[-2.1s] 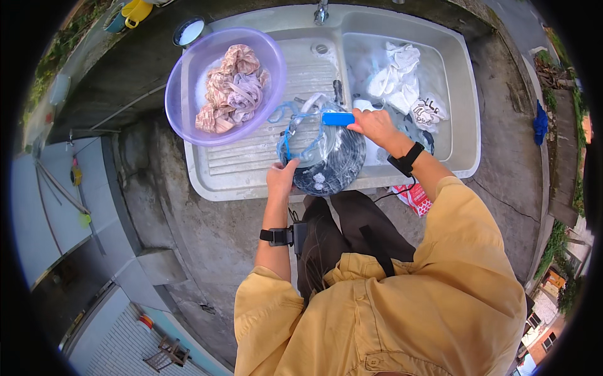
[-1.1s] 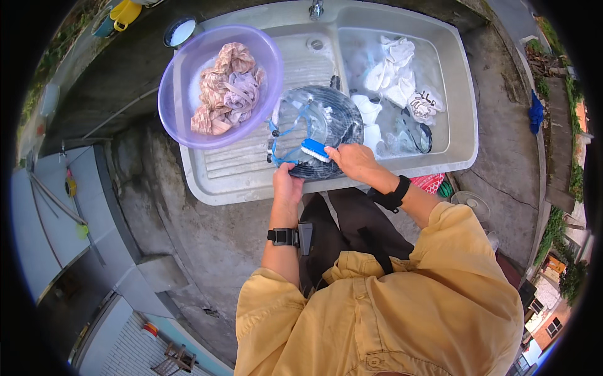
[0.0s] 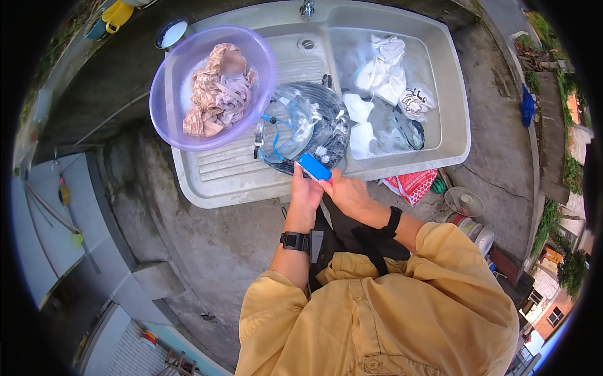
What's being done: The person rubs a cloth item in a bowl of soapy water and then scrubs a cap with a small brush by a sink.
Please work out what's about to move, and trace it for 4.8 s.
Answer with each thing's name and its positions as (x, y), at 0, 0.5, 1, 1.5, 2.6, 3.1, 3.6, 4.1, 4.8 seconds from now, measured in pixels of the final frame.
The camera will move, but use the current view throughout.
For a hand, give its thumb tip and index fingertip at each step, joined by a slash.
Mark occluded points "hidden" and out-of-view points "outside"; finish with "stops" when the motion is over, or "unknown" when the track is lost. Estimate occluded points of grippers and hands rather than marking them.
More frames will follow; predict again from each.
dark blue-gray visor cap with blue straps: (304, 127) (300, 123) (310, 117) (311, 105) (312, 106) (308, 112) (310, 110) (310, 112) (311, 108)
blue scrub brush with pink handle: (316, 169) (337, 141) (340, 122) (316, 150) (318, 141) (299, 160) (306, 153) (296, 166) (316, 136)
left hand: (300, 161)/(317, 158) (295, 156)/(310, 147) (294, 149)/(302, 148) (302, 149)/(304, 149) (293, 162)/(291, 151) (289, 167)/(290, 157) (280, 157)/(291, 152) (273, 154)/(282, 144) (293, 157)/(291, 147)
right hand: (323, 181)/(339, 179) (338, 157)/(352, 156) (340, 140)/(349, 138) (321, 163)/(336, 161) (318, 155)/(335, 153) (303, 170)/(321, 170) (308, 161)/(322, 165) (301, 178)/(316, 179) (319, 148)/(335, 149)

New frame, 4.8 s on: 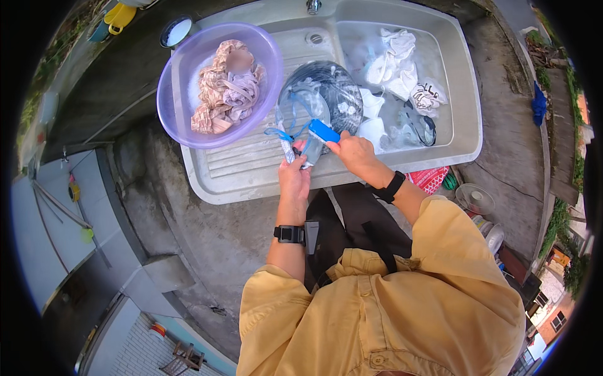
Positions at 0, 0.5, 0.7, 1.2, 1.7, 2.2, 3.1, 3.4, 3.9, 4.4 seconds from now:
dark blue-gray visor cap with blue straps: (319, 103) (319, 102) (318, 102) (317, 100) (315, 106) (317, 112) (313, 131) stops
blue scrub brush with pink handle: (325, 133) (332, 131) (320, 149) (323, 134) (321, 153) (334, 132) (332, 100) (316, 142) (308, 141) (331, 93)
left hand: (302, 153)/(300, 143) (312, 146)/(310, 141) (311, 151)/(310, 140) (310, 146)/(310, 137) (303, 142)/(305, 138) (309, 161)/(305, 150) (289, 171)/(286, 165) (286, 160)/(283, 157) (294, 163)/(290, 159) (275, 156)/(270, 153)
right hand: (328, 144)/(345, 145) (335, 141)/(349, 146) (325, 157)/(342, 159) (326, 144)/(341, 146) (325, 167)/(340, 168) (340, 146)/(354, 141) (341, 110)/(355, 104) (326, 153)/(339, 143) (320, 150)/(332, 139) (337, 105)/(351, 99)

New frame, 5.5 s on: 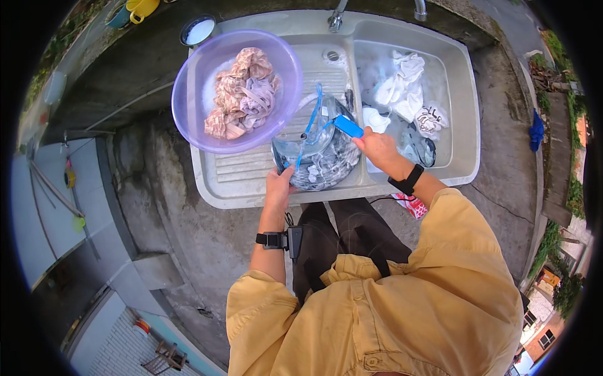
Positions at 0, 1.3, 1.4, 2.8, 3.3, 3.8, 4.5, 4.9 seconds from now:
dark blue-gray visor cap with blue straps: (317, 148) (306, 139) (306, 144) (303, 141) (337, 126) (340, 125) (342, 135) (343, 138)
blue scrub brush with pink handle: (349, 128) (318, 161) (329, 135) (357, 131) (373, 109) (331, 149) (331, 141) (334, 145)
left hand: (295, 168)/(296, 163) (312, 177)/(305, 168) (311, 177)/(305, 167) (319, 168)/(319, 152) (325, 125)/(331, 116) (306, 140)/(323, 134) (309, 134)/(326, 129) (304, 136)/(321, 132)
right hand: (355, 142)/(368, 138) (330, 157)/(343, 151) (336, 147)/(349, 142) (364, 142)/(371, 156) (380, 125)/(385, 138) (338, 160)/(353, 161) (333, 156)/(349, 157) (340, 156)/(354, 156)

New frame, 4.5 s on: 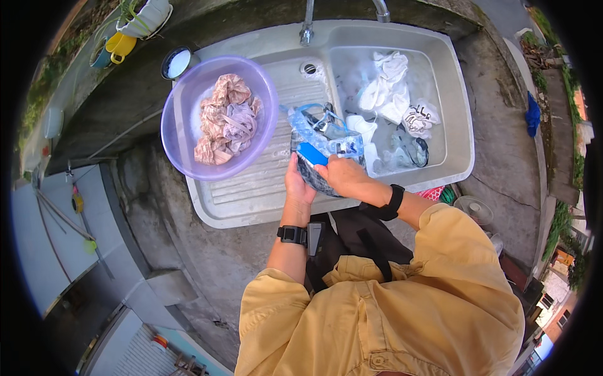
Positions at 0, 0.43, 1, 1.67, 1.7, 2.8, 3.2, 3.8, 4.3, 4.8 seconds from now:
dark blue-gray visor cap with blue straps: (326, 148) (326, 150) (328, 156) (330, 162) (330, 163) (318, 167) (325, 160) (335, 113) (317, 134) (323, 143)
blue scrub brush with pink handle: (314, 156) (317, 159) (332, 147) (305, 170) (313, 164) (317, 169) (313, 182) (371, 129) (325, 170) (339, 140)
left hand: (292, 151)/(309, 144) (288, 153)/(304, 147) (284, 161)/(300, 149) (281, 172)/(294, 164) (281, 173)/(294, 165) (271, 175)/(284, 160) (283, 156)/(302, 139) (339, 95)/(367, 96) (305, 153)/(317, 156) (315, 155)/(318, 141)
right hand: (317, 171)/(334, 169) (323, 170)/(339, 167) (334, 163)/(350, 164) (312, 182)/(327, 183) (317, 177)/(331, 179) (322, 191)/(337, 188) (319, 195)/(338, 191) (371, 158)/(386, 160) (331, 183)/(347, 183) (343, 152)/(359, 157)

